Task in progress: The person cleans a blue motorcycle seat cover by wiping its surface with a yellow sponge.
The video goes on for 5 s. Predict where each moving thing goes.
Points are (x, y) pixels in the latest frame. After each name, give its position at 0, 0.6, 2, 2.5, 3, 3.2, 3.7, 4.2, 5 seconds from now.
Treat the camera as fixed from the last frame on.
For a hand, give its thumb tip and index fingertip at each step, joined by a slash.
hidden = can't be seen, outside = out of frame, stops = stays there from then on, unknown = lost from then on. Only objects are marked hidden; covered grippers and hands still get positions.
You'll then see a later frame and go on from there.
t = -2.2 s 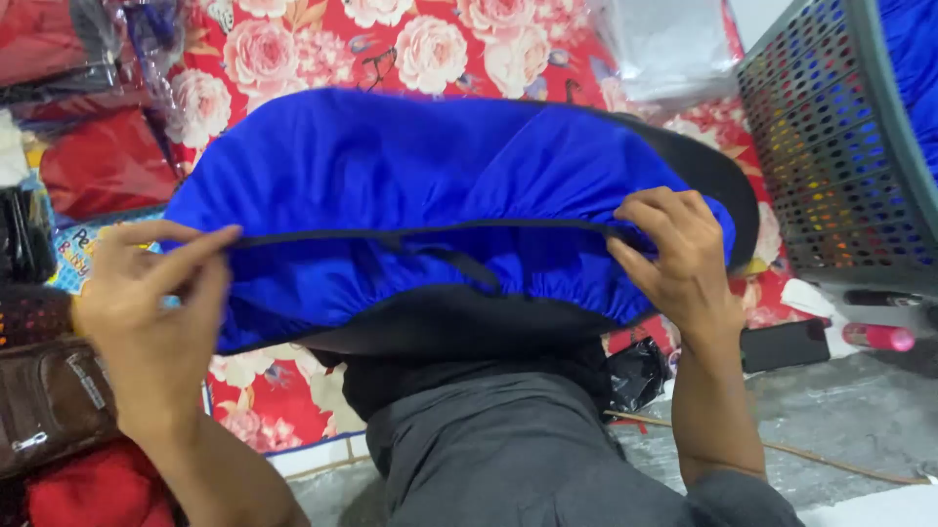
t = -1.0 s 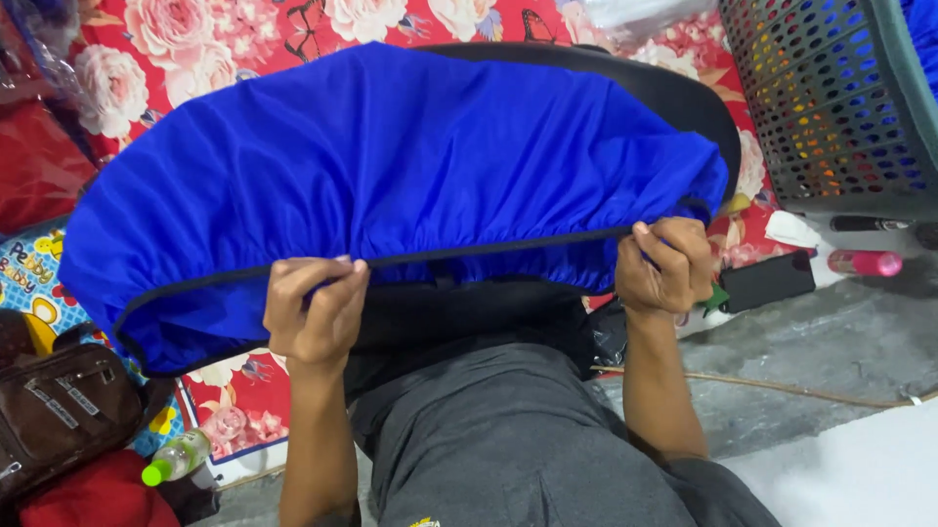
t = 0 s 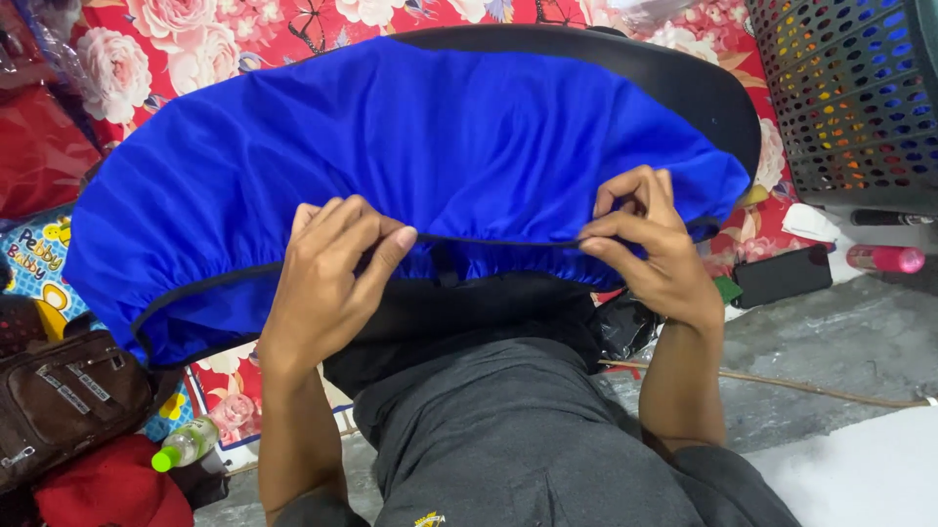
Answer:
blue motorcycle seat cover: (396, 176) (398, 182) (429, 169) (363, 177) (329, 191) (325, 192) (336, 202) stops
left hand: (413, 224)/(400, 244) (383, 204)/(382, 241) (406, 205)/(421, 227) (266, 278)/(298, 284) (223, 290)/(263, 289) (225, 290)/(266, 291) (277, 263)/(287, 305) (273, 253)/(278, 306) (274, 274)/(302, 284)
right hand: (583, 234)/(574, 235) (603, 184)/(603, 217) (591, 193)/(594, 205) (548, 210)/(543, 225) (571, 203)/(565, 217) (564, 205)/(562, 213) (554, 200)/(556, 240) (554, 187)/(546, 205) (542, 233)/(545, 245)

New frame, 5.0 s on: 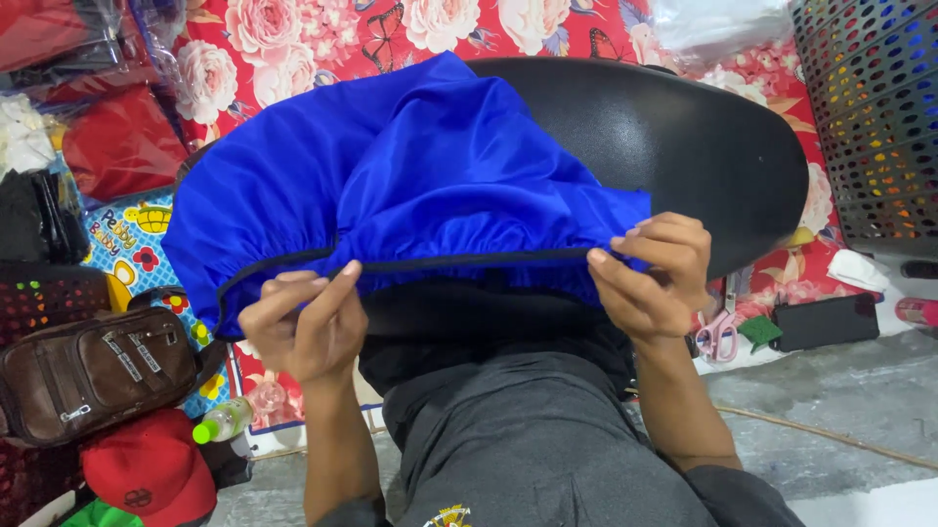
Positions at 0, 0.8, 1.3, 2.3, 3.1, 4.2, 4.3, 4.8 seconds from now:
left hand: (334, 254)/(357, 265) (523, 309)/(506, 314) (539, 268)/(542, 258) (386, 237)/(414, 239) (431, 262)/(446, 256) (442, 260)/(424, 268) (435, 257)/(426, 254) (284, 232)/(280, 234)
right hand: (585, 244)/(587, 256) (593, 236)/(597, 257) (579, 246)/(593, 263) (647, 239)/(637, 251) (596, 250)/(592, 231) (591, 253)/(590, 242) (602, 241)/(611, 227) (638, 238)/(645, 238)

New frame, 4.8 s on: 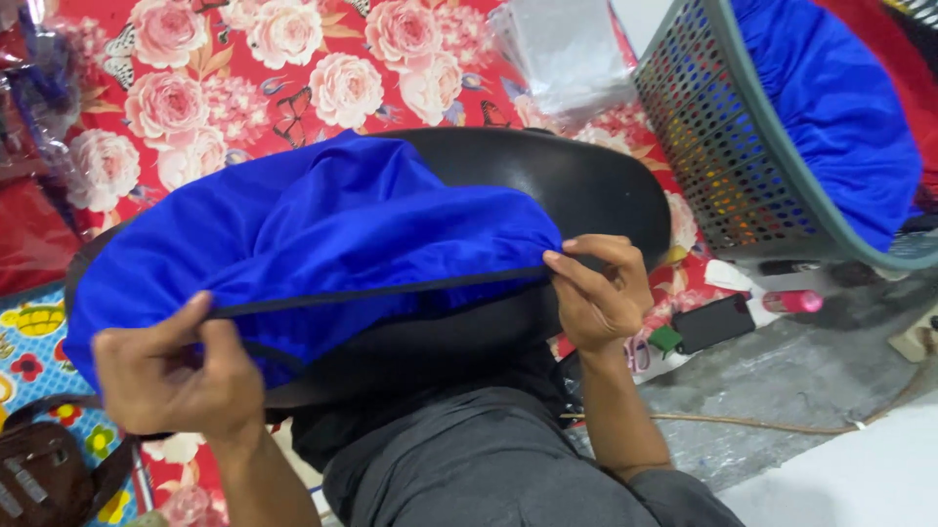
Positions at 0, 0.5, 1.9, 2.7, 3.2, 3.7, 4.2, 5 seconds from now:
blue motorcycle seat cover: (315, 249) (474, 272) (452, 250) (445, 251) (438, 252) (417, 264) (423, 264) (448, 277)
left hand: (198, 306)/(194, 308) (186, 349)/(187, 341) (429, 255)/(452, 264) (415, 249)/(446, 225) (405, 280)/(448, 227) (399, 271)/(397, 235) (425, 318)/(421, 297) (338, 338)/(313, 338)
right hand: (544, 258)/(549, 257) (786, 146)/(819, 154) (442, 325)/(431, 297) (486, 253)/(493, 204) (446, 319)/(474, 232) (455, 301)/(465, 281) (499, 284)/(491, 276) (583, 241)/(584, 230)

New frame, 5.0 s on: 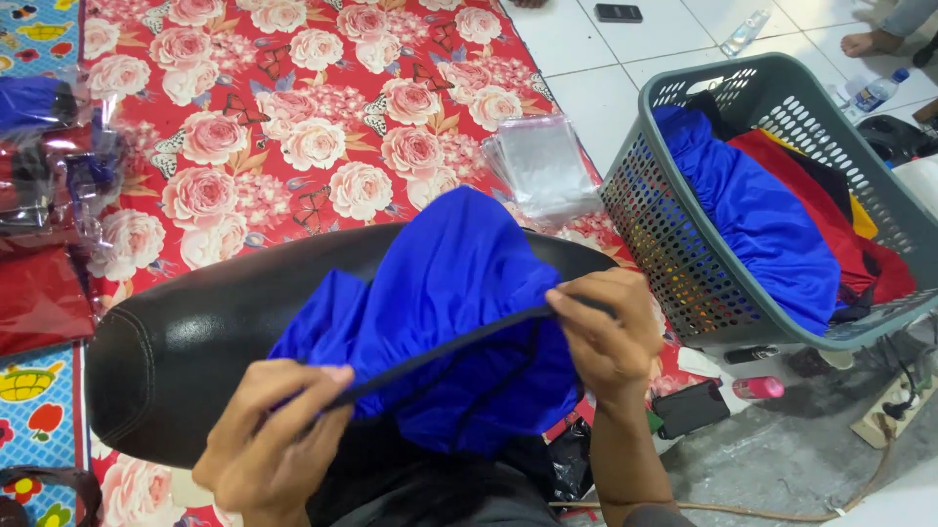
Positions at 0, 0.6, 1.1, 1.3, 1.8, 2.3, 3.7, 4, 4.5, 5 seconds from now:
blue motorcycle seat cover: (447, 329) (436, 343) (432, 352) (428, 352) (438, 351) (443, 348) (438, 319) stops
left hand: (354, 380)/(341, 373) (342, 336)/(341, 320) (335, 347)/(336, 326) (317, 347)/(322, 327) (288, 350)/(290, 334) (334, 372)/(350, 344) (298, 357)/(311, 382) (325, 354)/(329, 365) (348, 358)/(343, 363) (343, 322)/(353, 326)
right hand: (549, 306)/(549, 296) (511, 316)/(497, 299) (482, 361)/(481, 333) (491, 350)/(486, 334) (545, 312)/(544, 300) (518, 317)/(515, 310) (530, 306)/(517, 313) (502, 313)/(490, 316) (459, 312)/(441, 310) (471, 319)/(442, 312)

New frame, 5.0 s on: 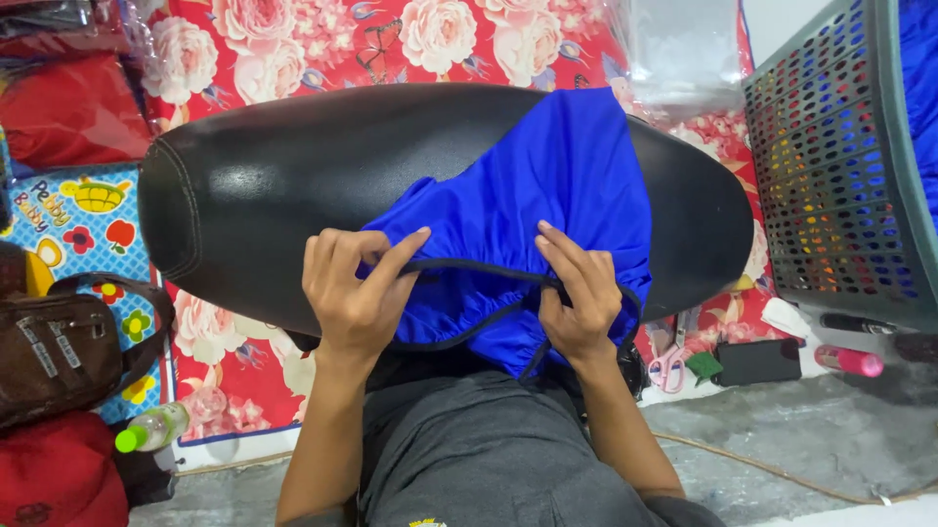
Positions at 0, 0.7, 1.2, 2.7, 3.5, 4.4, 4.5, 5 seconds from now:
blue motorcycle seat cover: (520, 242) (518, 244) (514, 243) (521, 254) (534, 268) (481, 228) (482, 227) (491, 219)
left hand: (413, 226)/(424, 234) (412, 223)/(412, 237) (405, 224)/(408, 226) (174, 143)/(169, 93) (544, 269)/(557, 257) (379, 206)/(387, 183) (407, 207)/(423, 189) (434, 223)/(451, 206)
right hand: (563, 255)/(532, 239) (543, 250)/(536, 251) (547, 253)/(545, 258) (598, 289)/(602, 272) (608, 293)/(615, 276) (723, 199)/(728, 194) (713, 210)/(724, 193) (584, 223)/(578, 197)

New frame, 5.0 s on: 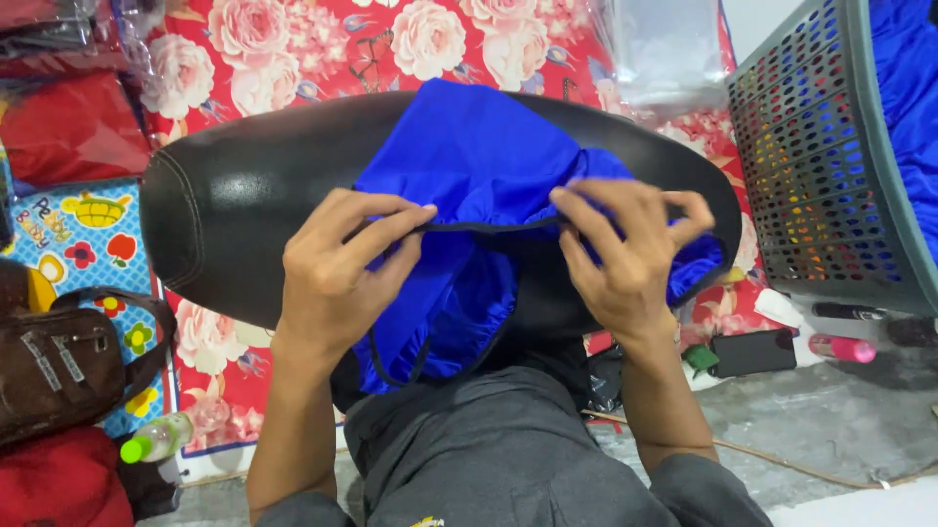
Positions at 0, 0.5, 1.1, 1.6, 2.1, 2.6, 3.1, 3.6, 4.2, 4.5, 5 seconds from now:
blue motorcycle seat cover: (469, 220) (437, 208) (457, 216) (469, 215) (464, 214) (467, 220) (455, 245) (407, 260) (406, 285) (389, 276) (372, 236)
left hand: (413, 227)/(427, 209) (493, 246)/(490, 229) (440, 249)/(452, 248) (400, 243)/(411, 253) (436, 244)/(444, 244) (395, 194)/(402, 226) (332, 175)/(372, 176) (382, 320)/(348, 210) (312, 193)/(309, 199) (234, 179)/(239, 193) (193, 195)/(171, 187)
right hand: (562, 218)/(552, 193) (552, 244)/(549, 223) (628, 213)/(619, 223) (680, 224)/(667, 221) (585, 233)/(584, 219) (615, 173)/(606, 193) (568, 198)/(560, 187) (484, 188)/(480, 171) (495, 202)/(485, 216) (540, 120)/(540, 135) (626, 128)/(618, 93)

